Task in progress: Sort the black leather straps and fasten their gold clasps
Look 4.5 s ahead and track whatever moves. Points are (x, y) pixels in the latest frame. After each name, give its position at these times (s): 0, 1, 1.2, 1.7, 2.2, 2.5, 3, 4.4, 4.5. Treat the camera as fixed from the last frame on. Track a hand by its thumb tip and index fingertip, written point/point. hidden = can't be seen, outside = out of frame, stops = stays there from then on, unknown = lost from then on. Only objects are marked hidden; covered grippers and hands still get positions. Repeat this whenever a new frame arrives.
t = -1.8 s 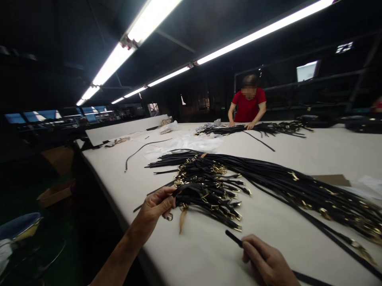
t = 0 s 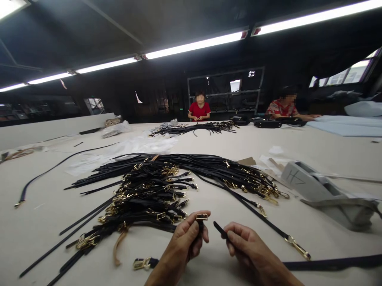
long black leather strap: (322, 265) (327, 269) (326, 268) (326, 273) (321, 271) (318, 270) (369, 272) (329, 266) (327, 265)
short black strap with gold buckle and clasp: (173, 249) (168, 261) (171, 263) (174, 264) (168, 264) (171, 269) (190, 279) (173, 275) (172, 276)
left hand: (201, 220)/(209, 213) (207, 230)/(209, 231) (213, 235)/(213, 238) (221, 252)/(218, 241) (204, 230)/(206, 227) (219, 243)/(221, 238) (254, 280)/(260, 274) (221, 233)/(221, 220) (220, 232)/(219, 218)
right hand: (224, 230)/(222, 237) (228, 227)/(225, 235) (228, 227)/(223, 231) (216, 240)/(218, 240) (226, 227)/(225, 247) (222, 232)/(217, 234) (274, 207)/(243, 199) (233, 224)/(230, 227) (233, 225)/(230, 227)

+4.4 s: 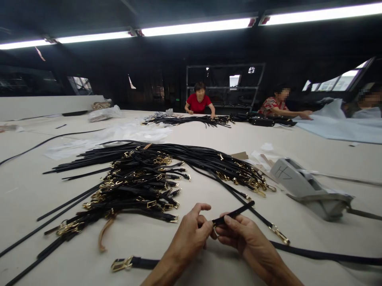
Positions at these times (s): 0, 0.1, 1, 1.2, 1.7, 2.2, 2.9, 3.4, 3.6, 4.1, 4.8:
long black leather strap: (310, 254) (309, 253) (304, 258) (310, 261) (359, 270) (329, 273) (332, 253) (328, 253) (331, 253) stops
short black strap with gold buckle and clasp: (161, 263) (161, 263) (163, 261) (160, 262) (167, 253) (175, 243) (174, 236) (172, 236) (173, 241) (175, 241) (175, 244)
left hand: (211, 223)/(212, 210) (211, 221)/(210, 208) (221, 223)/(219, 217) (223, 237)/(220, 221) unknown
right hand: (224, 215)/(221, 217) (225, 215)/(221, 217) (222, 221)/(214, 211) (223, 221)/(219, 209) (220, 228)/(210, 217) (210, 242)/(206, 229) (238, 221)/(247, 240) (231, 227)/(238, 244) (231, 227)/(241, 244) (229, 228)/(237, 244) (222, 241)/(222, 227)

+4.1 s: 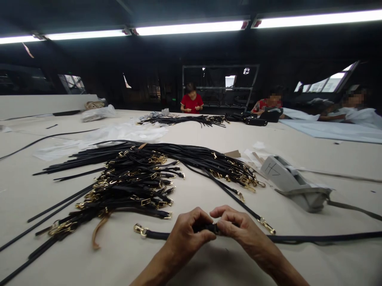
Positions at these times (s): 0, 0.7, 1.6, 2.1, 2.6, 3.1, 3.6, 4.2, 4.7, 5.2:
long black leather strap: (307, 239) (307, 240) (313, 240) (312, 253) (309, 255) (315, 258) (327, 263) (269, 268) (264, 272) (213, 230)
short black strap with gold buckle and clasp: (167, 236) (168, 238) (185, 223) (186, 221) (186, 219) (188, 214) (188, 212) (188, 209) (193, 215) (196, 223)
left hand: (214, 236)/(212, 229) (211, 222)/(213, 218) (187, 198)/(189, 206) (205, 224)/(210, 220) (200, 233)/(202, 222) (196, 221)/(196, 218) (194, 219)/(197, 213) (200, 222)/(201, 216) (203, 223)/(202, 217) (207, 234)/(207, 227)
right hand: (218, 221)/(226, 236) (212, 233)/(212, 221) (212, 225)/(213, 221) (220, 219)/(214, 216) (219, 223)/(211, 222) (223, 216)/(218, 220) (225, 239)/(213, 225) (227, 233)/(215, 216) (215, 219)/(215, 229) (216, 227)/(219, 245)

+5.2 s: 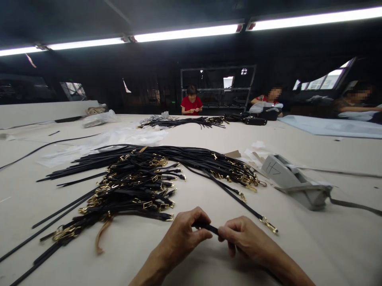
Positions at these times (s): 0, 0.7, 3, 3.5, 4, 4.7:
long black leather strap: (215, 230) (213, 234) hidden hidden outside outside
short black strap with gold buckle and clasp: (198, 224) (200, 229) outside (142, 274) hidden hidden
long black leather strap: (220, 186) (220, 186) (220, 186) (220, 186) (220, 186) (216, 206)
left hand: (209, 234)/(209, 227) (214, 242)/(214, 229) (193, 263)/(195, 271) (189, 279)/outside unknown

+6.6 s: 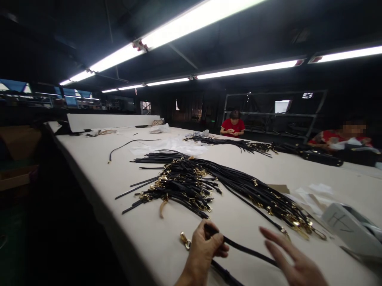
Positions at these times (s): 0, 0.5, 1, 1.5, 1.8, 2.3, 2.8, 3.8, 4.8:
long black leather strap: (251, 253) (234, 258) (239, 262) (241, 266) outside outside outside outside outside
short black strap with gold buckle and clasp: hidden (186, 203) (196, 205) (194, 227) (199, 230) (199, 232) (201, 234) (201, 246) (201, 241)
short black strap with gold buckle and clasp: (191, 207) (194, 208) (205, 214) (201, 234) (197, 233) stops
left hand: (223, 230)/(217, 231) (189, 204)/(193, 201) (195, 205)/(198, 204) (215, 214)/(220, 209) (219, 228)/(223, 223) (210, 226)/(215, 219) (216, 238)/(216, 233) (240, 258)/(240, 258) (228, 234)/(230, 236)

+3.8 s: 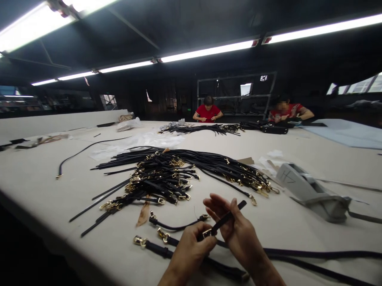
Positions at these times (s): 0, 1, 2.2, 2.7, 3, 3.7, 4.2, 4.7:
long black leather strap: (295, 253) (281, 240) (269, 229) (283, 225) (288, 213) (294, 236) (292, 236) (280, 234)
short black strap with gold buckle and clasp: (178, 242) (176, 238) (178, 236) (180, 234) (178, 233) (184, 231) (185, 238) (188, 238)
left hand: (215, 239)/(215, 239) (203, 221)/(206, 221) (202, 234)/(204, 214) (211, 231)/(211, 222) (211, 225)/(212, 224) (207, 233)/(209, 226) (213, 245)/(214, 236) (214, 250)/(214, 236)
right hand: (232, 198)/(212, 198) (215, 206)/(210, 212) (203, 221)/(202, 212) (212, 210)/(210, 210) (209, 210)/(202, 206) (221, 219)/(225, 234) (223, 239)/(228, 249) (214, 237)/(220, 252)

